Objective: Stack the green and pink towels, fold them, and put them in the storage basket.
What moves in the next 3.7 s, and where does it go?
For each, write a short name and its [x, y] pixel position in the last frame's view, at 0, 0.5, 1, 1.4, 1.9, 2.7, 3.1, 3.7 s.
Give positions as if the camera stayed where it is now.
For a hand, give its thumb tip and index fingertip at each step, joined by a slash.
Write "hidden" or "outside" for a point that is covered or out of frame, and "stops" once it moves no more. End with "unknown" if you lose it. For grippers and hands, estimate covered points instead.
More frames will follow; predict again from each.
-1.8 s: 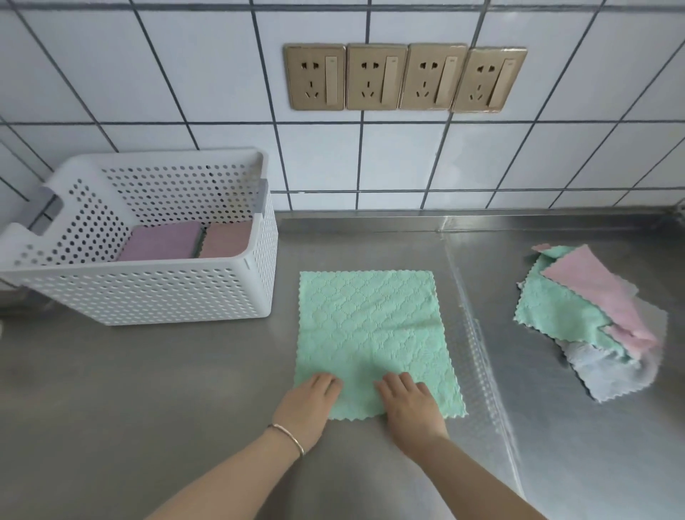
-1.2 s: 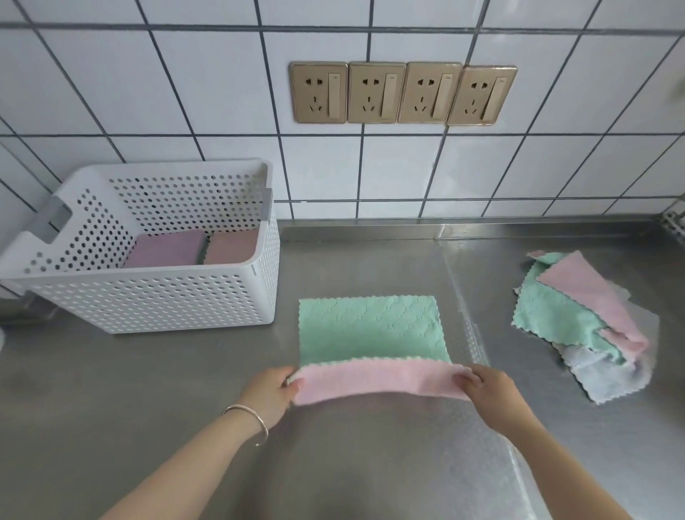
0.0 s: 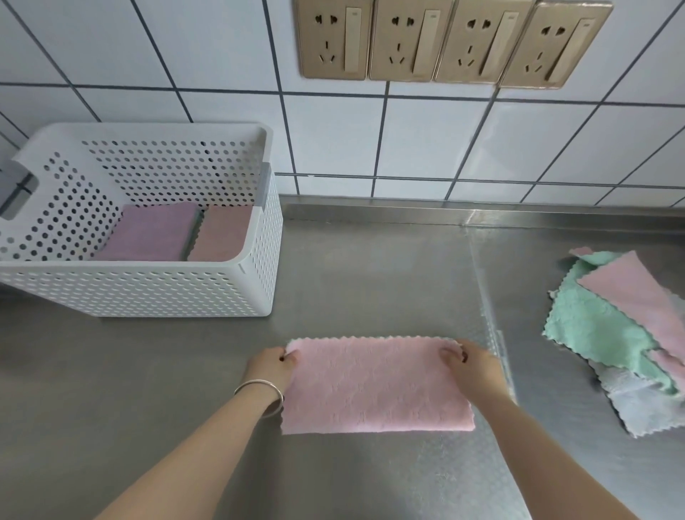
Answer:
green and pink towel: [375, 384] [373, 384] [376, 385] [379, 383] [372, 382] [326, 387] [326, 390] [335, 384]
left hand: [290, 350]/[287, 367] [337, 395]/[341, 366] [355, 421]/[353, 376] [388, 406]/[390, 361] [391, 369]/[386, 342] [295, 359]/[285, 384] [295, 367]/[284, 354] [327, 398]/[322, 358]
right hand: [450, 350]/[447, 355] [400, 389]/[406, 354] [425, 401]/[430, 371] [443, 390]/[456, 360] [444, 396]/[436, 383] [360, 436]/[338, 379] [355, 443]/[341, 395] [343, 398]/[357, 366]

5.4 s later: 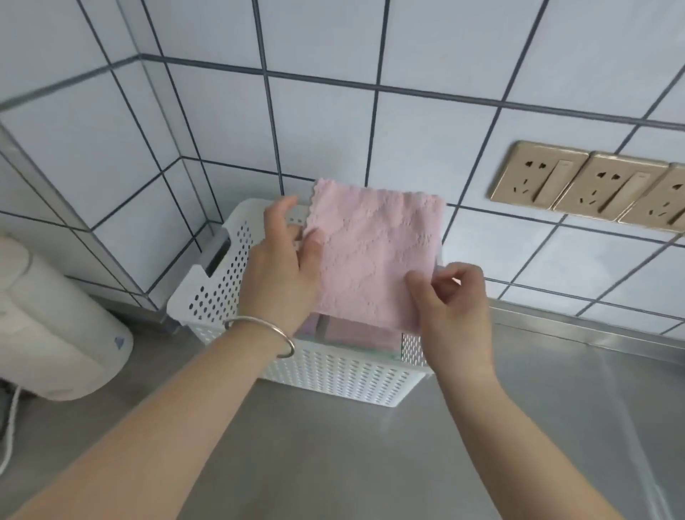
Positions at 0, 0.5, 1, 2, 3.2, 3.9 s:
green and pink towel: [371, 255] [290, 283] [292, 296] stops
green and pink towel: outside outside outside outside [671, 463] outside
right hand: [413, 269]/[434, 277] [320, 292]/[321, 289] [310, 292]/[315, 286] [350, 252]/[346, 244] outside outside

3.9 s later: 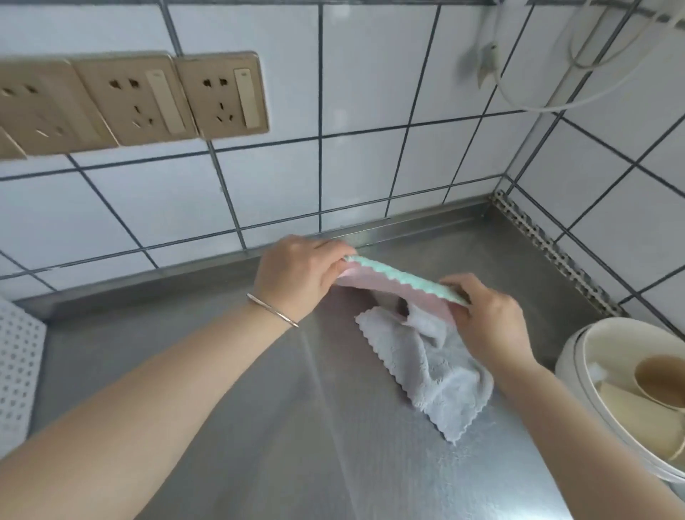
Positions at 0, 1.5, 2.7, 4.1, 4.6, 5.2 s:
green and pink towel: [398, 284] [158, 488] [175, 466] [154, 488] [164, 508] [185, 482]
left hand: [347, 256]/[348, 258] outside [116, 460]/[127, 443] outside outside [52, 486]/[55, 482]
right hand: [450, 303]/[447, 290] outside/[243, 513] [220, 407]/[222, 394] [277, 483]/[280, 508] [269, 447]/[278, 456] [264, 412]/[277, 414]

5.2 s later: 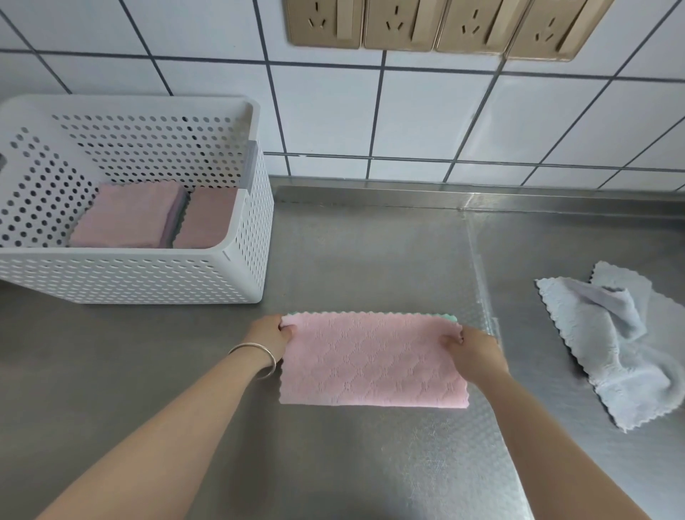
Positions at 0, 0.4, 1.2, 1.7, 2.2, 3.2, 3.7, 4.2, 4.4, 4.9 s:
green and pink towel: [374, 360] [370, 358] [373, 359] [374, 361] [337, 352] [325, 360] [330, 358] [329, 359] [331, 362] [328, 374]
left hand: [290, 323]/[283, 321] [286, 322]/[273, 317] [363, 375]/[364, 335] [369, 372]/[379, 360] [346, 322]/[334, 343] [293, 332]/[285, 318] [331, 372]/[325, 330] [288, 354]/[278, 347] [290, 362]/[283, 360] [290, 361]/[300, 379]
right hand: [447, 334]/[452, 341] [454, 339]/[469, 331] [447, 366]/[475, 345] [454, 377]/[461, 364] [343, 387]/[338, 370] [351, 418]/[348, 375] [338, 360]/[353, 332] [374, 351]/[379, 329] [372, 367]/[375, 357] [361, 372]/[356, 378]

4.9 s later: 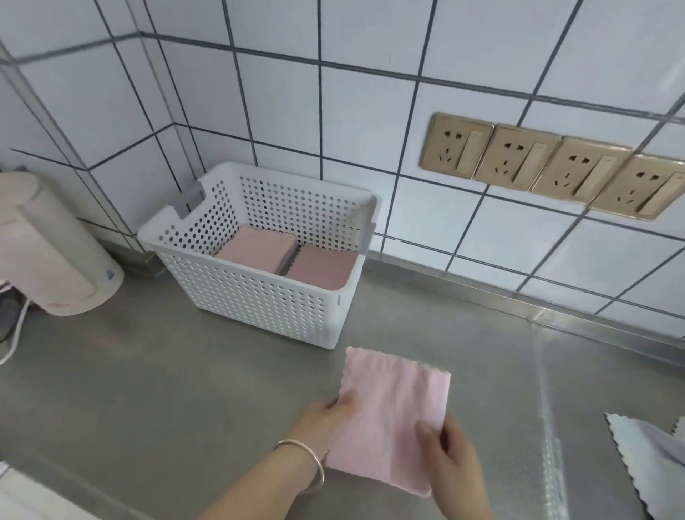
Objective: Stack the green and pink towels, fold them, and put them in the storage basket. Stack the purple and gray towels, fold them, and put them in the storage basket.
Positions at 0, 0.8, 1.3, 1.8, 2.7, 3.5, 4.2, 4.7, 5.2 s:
green and pink towel: [390, 418] [290, 211] [313, 259] [314, 266] [316, 260] stops
purple and gray towel: [655, 461] [655, 461] [655, 461] [655, 461] [655, 461] outside outside [480, 378] [478, 343]
left hand: [362, 394]/[363, 415] [277, 204]/[286, 201] [300, 251]/[316, 246] [299, 282]/[319, 253] [434, 311]/[453, 308] [557, 512]/[563, 507] [527, 434]/[502, 434] [442, 299]/[432, 291] [393, 348]/[393, 351]
right hand: [418, 428]/[414, 431] [336, 215]/[335, 213] [344, 261]/[352, 256] [330, 281]/[335, 252] [432, 323]/[425, 312] outside [566, 466]/[624, 496] [592, 372]/[605, 394] [595, 408]/[575, 403]

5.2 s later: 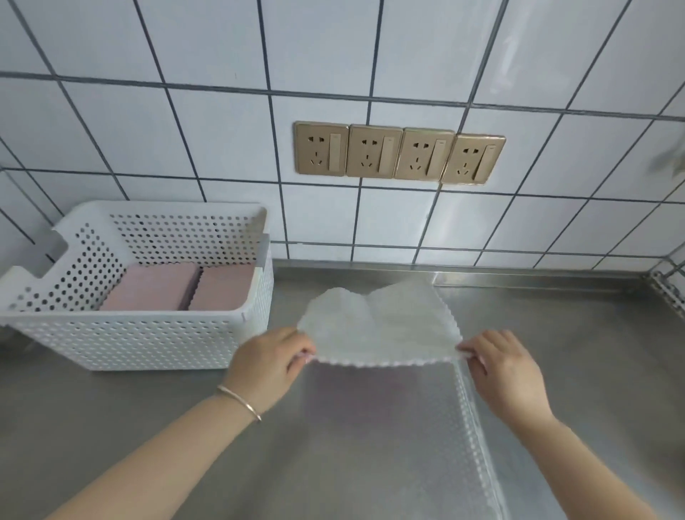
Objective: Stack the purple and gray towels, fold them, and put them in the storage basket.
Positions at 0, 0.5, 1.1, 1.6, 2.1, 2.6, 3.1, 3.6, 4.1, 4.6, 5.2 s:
purple and gray towel: [380, 327] [362, 410] [363, 412] [362, 407] [362, 407] [362, 397] [361, 454] [356, 436] stops
left hand: [307, 357]/[309, 359] [311, 421]/[308, 424] [286, 340]/[282, 343] [336, 397]/[336, 372] outside/[318, 479] [282, 442]/[294, 444] [274, 458]/[260, 469] [271, 395]/[272, 398] [270, 398]/[260, 408] [338, 461]/[332, 414] [347, 464]/[341, 404]
right hand: [475, 351]/[462, 352] [404, 438]/[414, 439] [434, 352]/[431, 364] [392, 410]/[387, 389] outside/[382, 485] [452, 451]/[451, 463] [444, 457]/[456, 468] [418, 390]/[418, 397] [424, 391]/[438, 380] [380, 442]/[389, 417] [425, 440]/[427, 438]

